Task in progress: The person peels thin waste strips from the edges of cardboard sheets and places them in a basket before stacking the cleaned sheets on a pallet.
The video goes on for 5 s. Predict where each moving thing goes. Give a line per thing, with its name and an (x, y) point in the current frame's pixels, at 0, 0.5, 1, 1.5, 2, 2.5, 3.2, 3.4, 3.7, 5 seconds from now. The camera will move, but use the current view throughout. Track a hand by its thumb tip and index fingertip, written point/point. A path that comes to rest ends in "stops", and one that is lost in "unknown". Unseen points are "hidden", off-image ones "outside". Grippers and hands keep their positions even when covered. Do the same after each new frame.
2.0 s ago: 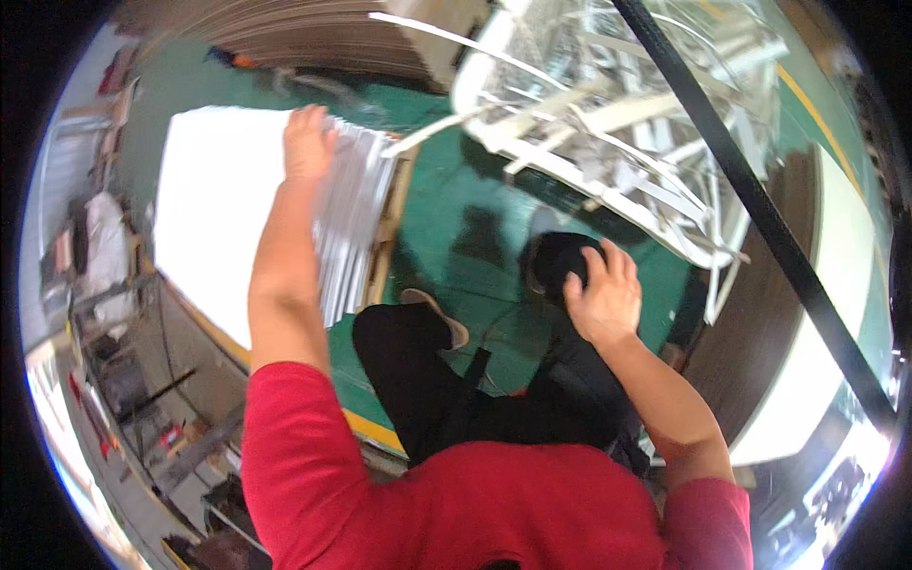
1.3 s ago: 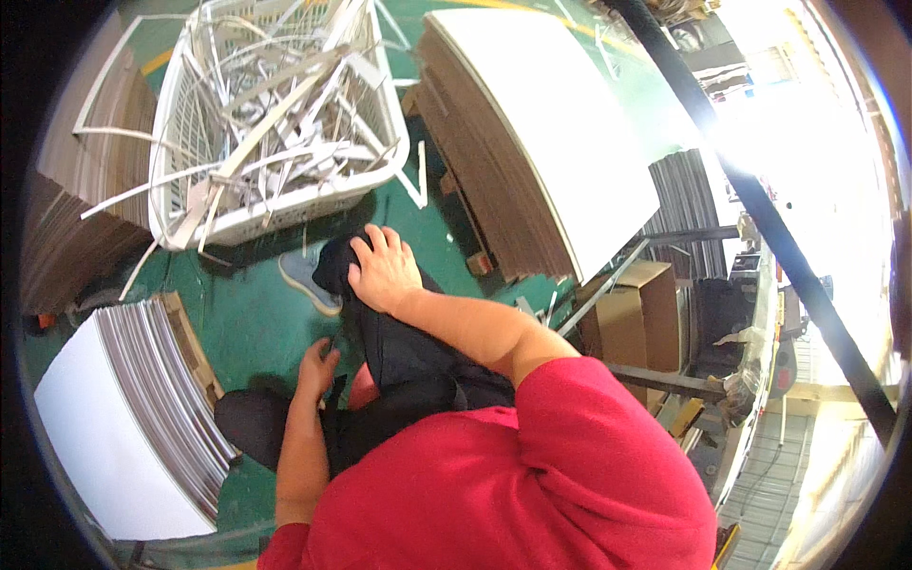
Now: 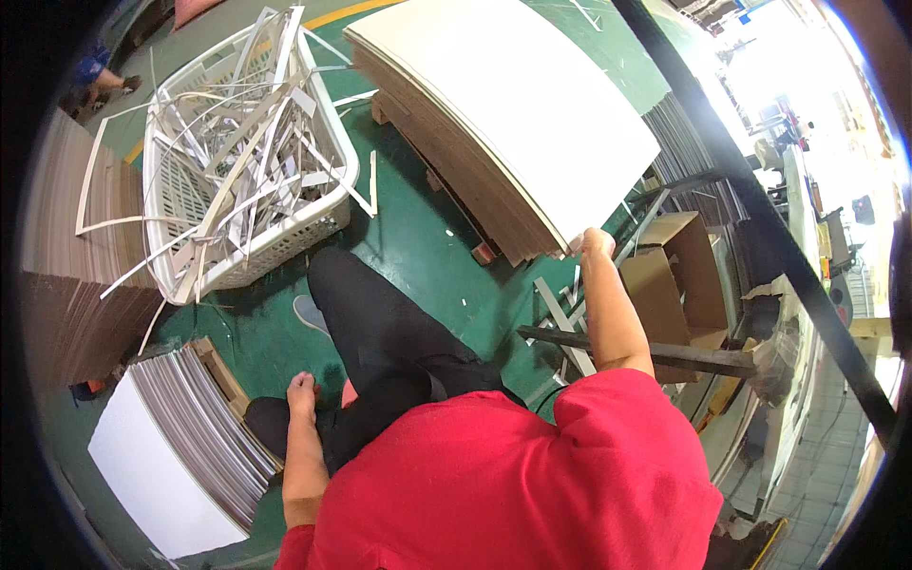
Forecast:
large cardboard sheet, cream on one side and white on the other: (520, 100) (524, 98) (498, 107) (477, 94) (443, 147) (436, 149) (441, 154) (427, 172) (427, 161) (409, 168)
bunch of thin cardboard waste strips: hidden hidden hidden hidden (451, 226) (432, 295) (512, 283) (566, 239) (543, 213) (505, 225)
left hand: (309, 375)/(308, 372) (310, 375)/(309, 372) (310, 377)/(309, 374) (313, 379)/(311, 375) (298, 354)/(299, 350) (321, 271)/(312, 262) (363, 280)/(362, 274) (323, 290)/(322, 282) (345, 296)/(342, 289) (318, 314)/(311, 307)
right hand: (586, 235)/(581, 234) (578, 219)/(575, 224) (478, 206)/(476, 210) (481, 166)/(471, 161) (412, 212)/(399, 201) (413, 303)/(403, 315) (626, 217)/(615, 220) (679, 211)/(669, 211) (641, 148)/(638, 141) (532, 146)/(531, 145)

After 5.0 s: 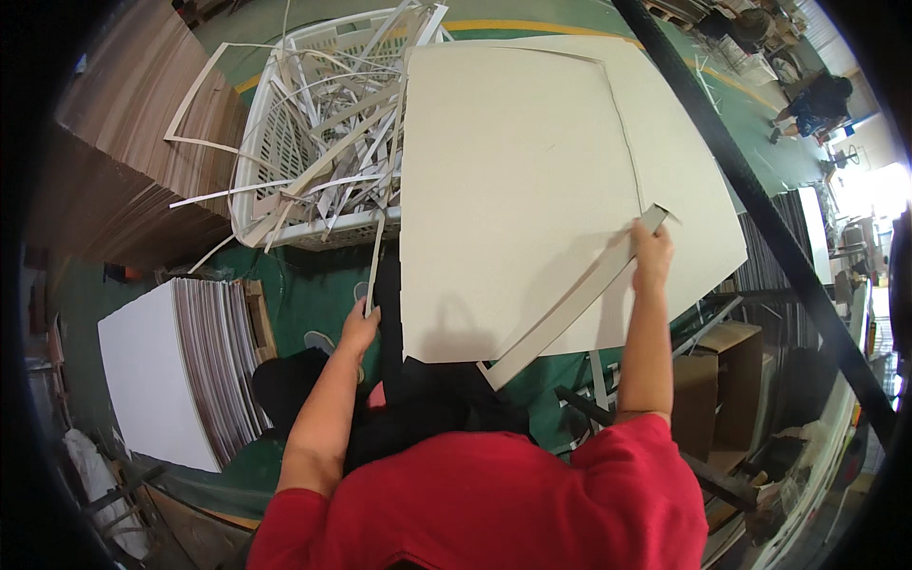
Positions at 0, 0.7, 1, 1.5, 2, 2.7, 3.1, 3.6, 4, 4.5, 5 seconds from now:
large cardboard sheet, cream on one side and white on the other: (513, 199) (513, 199) (513, 199) (513, 199) (513, 199) (513, 199) (494, 187) (342, 295) stops
bunch of thin cardboard waste strips: (584, 292) (585, 293) (585, 289) (526, 244) (404, 224) (379, 228) (329, 262) (284, 278) (303, 301) (268, 311) (213, 297)
left hand: (378, 308)/(373, 298) (360, 244)/(368, 235) (331, 215)/(336, 188) (418, 296)/(413, 263) (346, 325)/(332, 297) (317, 299)/(303, 287) (372, 247)/(370, 243) (298, 313)/(222, 265) (307, 302)/(284, 238) (337, 392)/(302, 278) (215, 253)/(192, 235)
right hand: (634, 224)/(633, 222) (625, 235)/(632, 237) (621, 237)/(629, 238) (531, 175)/(530, 168) (376, 164)/(386, 160) (382, 171)/(392, 157) (381, 200)/(387, 169) (355, 353)/(346, 307) (384, 377)/(362, 340) (306, 205)/(312, 170) (259, 255)/(252, 255)

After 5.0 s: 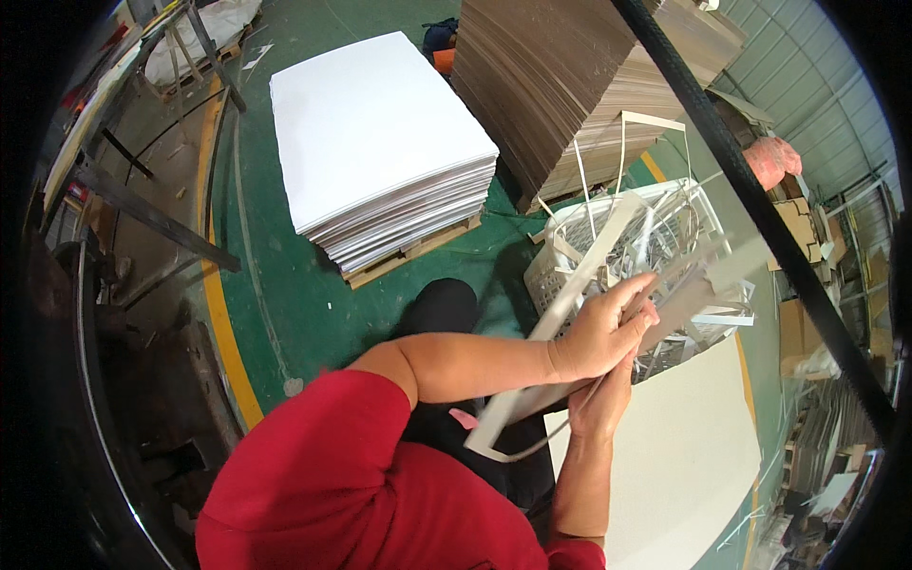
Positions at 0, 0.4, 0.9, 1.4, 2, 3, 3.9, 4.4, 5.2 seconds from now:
large cardboard sheet, cream on one side and white on the other: (648, 456) (648, 456) (648, 456) (648, 456) (648, 456) (648, 456) (702, 468) (715, 460) (823, 273)
bunch of thin cardboard waste strips: (613, 321) (610, 342) (588, 329) (591, 340) (618, 365) (668, 279) hidden hidden hidden
left hand: (647, 318)/(652, 279) (638, 349)/(646, 309) (596, 326)/(609, 317) (581, 345)/(594, 310) (552, 339)/(562, 311) (473, 303)/(474, 295) (595, 423)/(598, 419) (630, 426)/(635, 423) (629, 439)/(635, 425)
right hand: (634, 346)/(616, 321) (575, 382)/(563, 358) (557, 369)/(538, 347) (584, 404)/(563, 364) (594, 375)/(590, 369) (632, 360)/(639, 356) (582, 512)/(571, 502) (533, 518)/(564, 514) unknown

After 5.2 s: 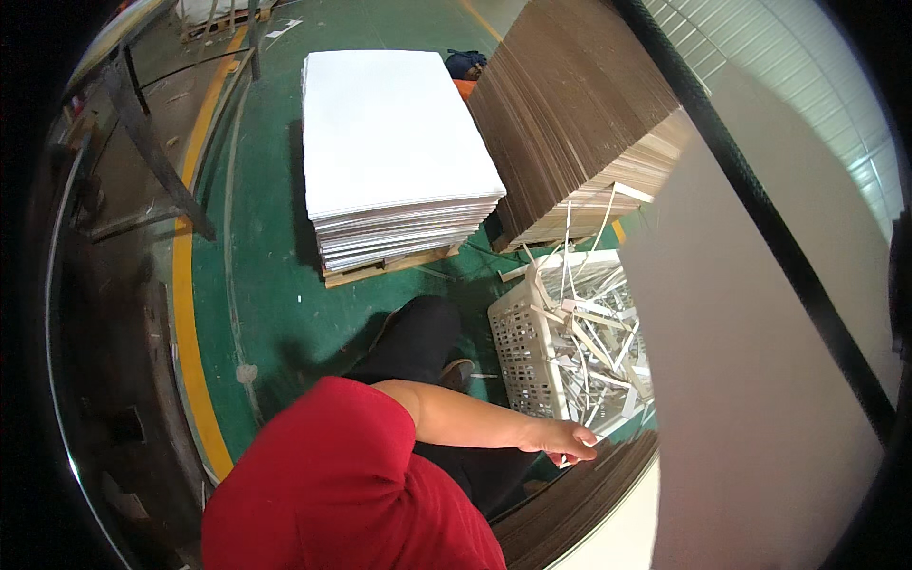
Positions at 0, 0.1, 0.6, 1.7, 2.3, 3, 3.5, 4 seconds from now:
large cardboard sheet, cream on one side and white on the other: (762, 335) (732, 302) (510, 115) (386, 122) (387, 117) (390, 113) (398, 114) (403, 119)
left hand: (593, 452)/(594, 444) (584, 437)/(588, 418) (403, 240)/(422, 222) (326, 193)/(326, 196) (326, 194)/(314, 190) (356, 214)/(331, 192) (349, 217)/(325, 195) (341, 211)/(317, 193)
right hand: (755, 562)/(765, 569) (764, 536)/(772, 538) (647, 268)/(628, 249) (441, 192)/(439, 197) (438, 191)/(435, 198) (432, 190)/(430, 201) (426, 192)/(422, 205) (423, 205)/(426, 219)

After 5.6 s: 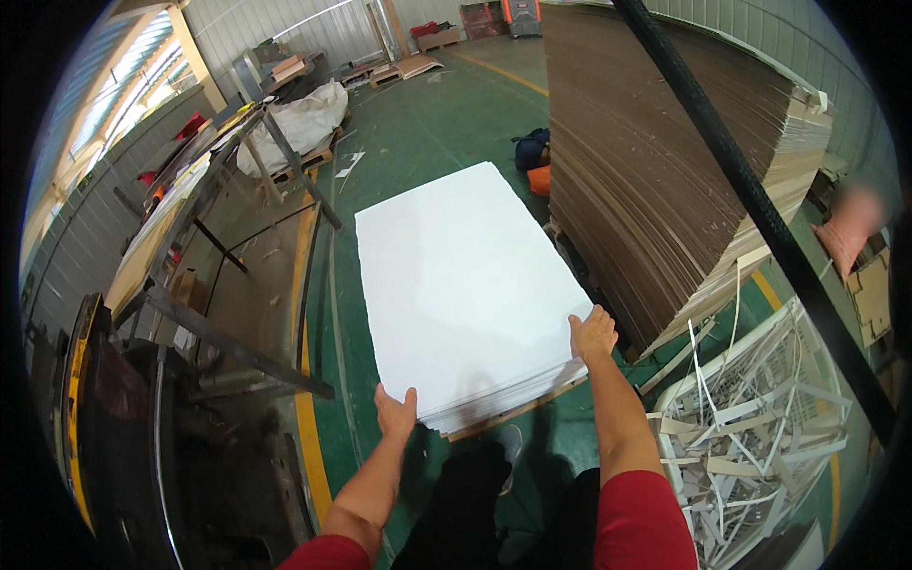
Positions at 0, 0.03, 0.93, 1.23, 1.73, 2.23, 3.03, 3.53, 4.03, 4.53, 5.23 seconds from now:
large cardboard sheet, cream on one side and white on the other: (459, 285) (460, 286) (458, 281) (456, 288) (481, 306) stops
left hand: (411, 391)/(377, 384) (411, 391)/(378, 384) (435, 416)/(392, 378) (436, 417)/(400, 378) (425, 401)/(395, 365) (497, 438)/(489, 414) (576, 540)/(577, 530) stops
right hand: (573, 319)/(598, 310) (573, 319)/(598, 310) (556, 459)/(566, 447) (524, 524)/(529, 520) (558, 544)/(567, 535) outside unknown

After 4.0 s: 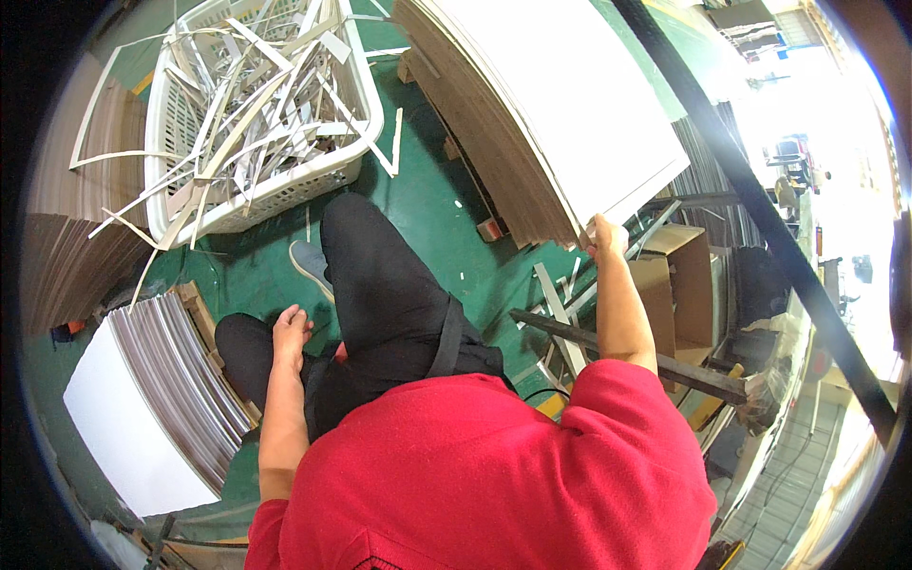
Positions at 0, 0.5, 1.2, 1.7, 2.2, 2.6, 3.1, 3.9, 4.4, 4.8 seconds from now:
large cream cardboard sheet: (570, 93) (570, 93) (568, 91) (568, 91) (568, 91) (568, 91) (554, 89) (567, 66) (546, 71) (546, 71)
long thin cardboard edge strips: (616, 199) (616, 201) (622, 206) (620, 198) (611, 208) (617, 201) (681, 131) (458, 25) (357, 200) (330, 189)
left hand: (302, 312)/(299, 306) (303, 311)/(299, 305) (307, 309)/(304, 303) (307, 309)/(304, 303) (308, 309)/(305, 303) (307, 309)/(304, 303) (308, 308)/(305, 303) (312, 309)/(306, 303) (326, 238)/(337, 206) (357, 242)/(371, 214)
right hand: (592, 217)/(594, 227) (594, 215)/(596, 225) (606, 216)/(606, 228) (611, 204)/(613, 211) (598, 215)/(602, 221) (619, 201)/(618, 205) (687, 135)/(679, 122) (466, 84)/(464, 73) (379, 310)/(369, 280) (410, 327)/(398, 302)

